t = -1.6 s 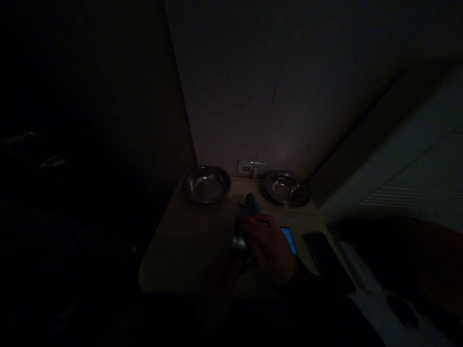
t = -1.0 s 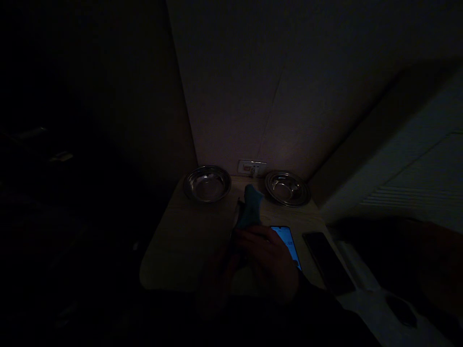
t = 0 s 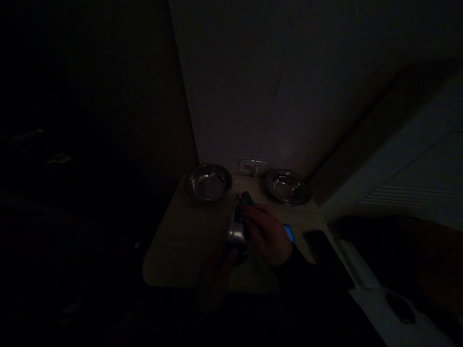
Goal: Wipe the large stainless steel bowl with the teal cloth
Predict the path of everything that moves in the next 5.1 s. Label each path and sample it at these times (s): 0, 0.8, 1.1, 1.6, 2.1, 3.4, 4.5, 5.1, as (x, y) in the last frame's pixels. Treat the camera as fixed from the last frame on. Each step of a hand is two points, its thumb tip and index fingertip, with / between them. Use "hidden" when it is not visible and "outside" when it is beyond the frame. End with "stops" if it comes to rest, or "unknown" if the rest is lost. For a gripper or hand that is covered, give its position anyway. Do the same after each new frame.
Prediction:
right hand: (247, 220)/(237, 215) (246, 225)/(235, 218) (243, 239)/(229, 232) (244, 239)/(230, 233) (243, 236)/(231, 233) (240, 241)/(228, 235) (247, 230)/(234, 224) (250, 226)/(238, 220)

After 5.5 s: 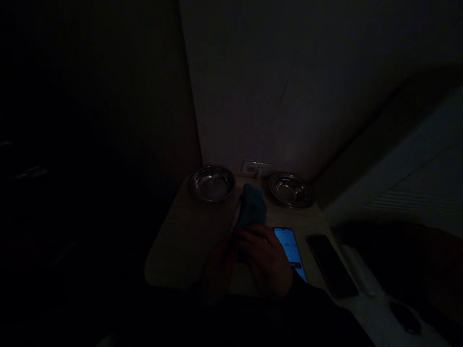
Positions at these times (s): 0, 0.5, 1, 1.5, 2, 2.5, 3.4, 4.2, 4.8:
stainless steel bowl: (239, 227) (242, 231) (239, 232) (238, 232) (235, 229) (225, 225) (228, 227) (241, 234) (237, 230)
left hand: (239, 244)/(241, 241) (237, 246)/(235, 238) (237, 245)/(238, 238) (236, 247)/(233, 235) (234, 238)/(230, 230) (225, 232)/(223, 226) (227, 240)/(223, 234) (235, 254)/(230, 244) (233, 250)/(227, 239)
right hand: (245, 250)/(232, 242) (253, 232)/(241, 223) (251, 219)/(241, 212) (248, 216)/(238, 210) (249, 224)/(239, 218) (239, 245)/(228, 237) (246, 234)/(236, 223) (251, 225)/(240, 215) (245, 244)/(232, 236)

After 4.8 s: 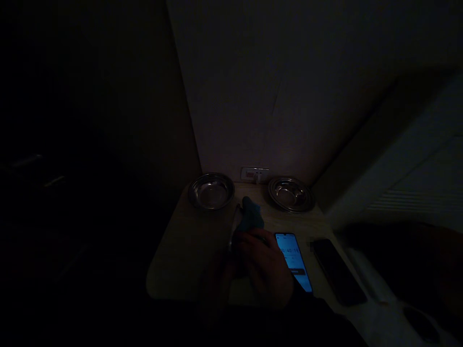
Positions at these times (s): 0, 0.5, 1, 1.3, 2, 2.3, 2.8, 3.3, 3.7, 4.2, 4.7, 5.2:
stainless steel bowl: (237, 238) (237, 237) (235, 234) (234, 240) (232, 234) (232, 236) (231, 239) (231, 242) (232, 241) (231, 242) (225, 232) (221, 233)
teal cloth: (250, 218) (251, 217) (246, 217) (240, 214) (245, 213) (244, 215) (241, 213) (243, 213) (244, 214) (247, 214) (242, 215) (244, 226)
left hand: (234, 258)/(228, 247) (234, 254)/(232, 246) (230, 256)/(228, 250) (226, 260)/(225, 257) (226, 258)/(227, 255) (227, 254)/(228, 251) (223, 257)/(221, 252) (225, 256)/(224, 253) (226, 260)/(224, 256) (227, 255)/(227, 250) (219, 246)/(223, 242) (216, 241)/(219, 242)
right hand: (245, 252)/(232, 245) (247, 254)/(233, 246) (245, 259)/(233, 245) (246, 237)/(233, 228) (236, 249)/(223, 240) (238, 249)/(225, 237) (238, 238)/(224, 227) (240, 242)/(225, 234) (239, 243)/(224, 233) (239, 240)/(226, 232) (233, 251)/(217, 244) (234, 264)/(222, 252)

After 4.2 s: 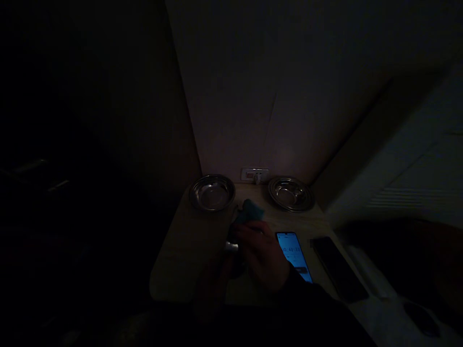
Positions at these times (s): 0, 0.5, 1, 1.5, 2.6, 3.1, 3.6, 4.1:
stainless steel bowl: (234, 242) (227, 233) (224, 233) (224, 232) (233, 239) stops
teal cloth: (249, 214) (244, 215) (246, 226) (248, 223) (251, 236) (254, 228) (252, 226) (247, 217)
left hand: (231, 255)/(230, 250) (222, 246)/(225, 242) (219, 241)/(222, 243) (220, 244)/(222, 243) (229, 248)/(226, 239) (231, 249)/(229, 242) (233, 252)/(236, 253) (234, 253)/(236, 251)
right hand: (242, 240)/(229, 233) (236, 251)/(221, 244) (237, 263)/(226, 252) (237, 261)/(226, 248) (252, 250)/(244, 237) (250, 258)/(242, 243) (249, 243)/(239, 228) (251, 234)/(238, 223)

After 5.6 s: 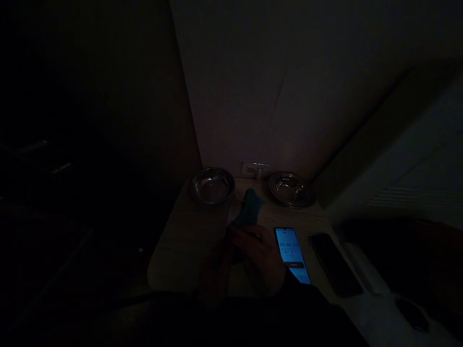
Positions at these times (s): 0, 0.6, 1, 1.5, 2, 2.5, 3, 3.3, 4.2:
teal cloth: (249, 210) (255, 244) (249, 239) (250, 225) (247, 214) (248, 213) (247, 210) (251, 213) (254, 241)
left hand: (232, 243)/(235, 241) (220, 243)/(219, 241) (221, 244)/(220, 239) (227, 246)/(227, 244) (231, 247)/(231, 245) (235, 252)/(232, 250) (235, 253)/(234, 251) (234, 250)/(236, 249) (218, 242)/(217, 240)
right hand: (236, 245)/(223, 236) (265, 228)/(261, 219) (254, 241)/(250, 229) (244, 265)/(234, 253) (252, 226)/(241, 214) (258, 220)/(244, 209) (248, 225)/(233, 215) (240, 250)/(225, 241) (259, 225)/(254, 217)

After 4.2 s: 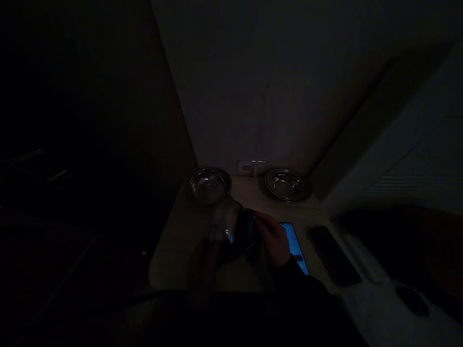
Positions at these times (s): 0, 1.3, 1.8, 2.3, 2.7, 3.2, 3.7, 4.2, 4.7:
teal cloth: (251, 236) (256, 237) (250, 229) (246, 224) (247, 229) (248, 226) (248, 224) (247, 219) (250, 234)
left hand: (216, 239)/(215, 237) (225, 237)/(226, 238) (223, 238)/(225, 239) (222, 238)/(222, 234) (227, 240)/(227, 237) (224, 240)/(227, 239) (225, 241)/(226, 241) (222, 244)/(223, 242) (223, 236)/(223, 234)
right hand: (256, 220)/(250, 213) (268, 234)/(252, 219) (259, 233)/(257, 219) (238, 264)/(236, 238) (244, 247)/(246, 227) (245, 268)/(234, 247) (239, 262)/(227, 245) (240, 256)/(229, 238) (248, 259)/(246, 236)

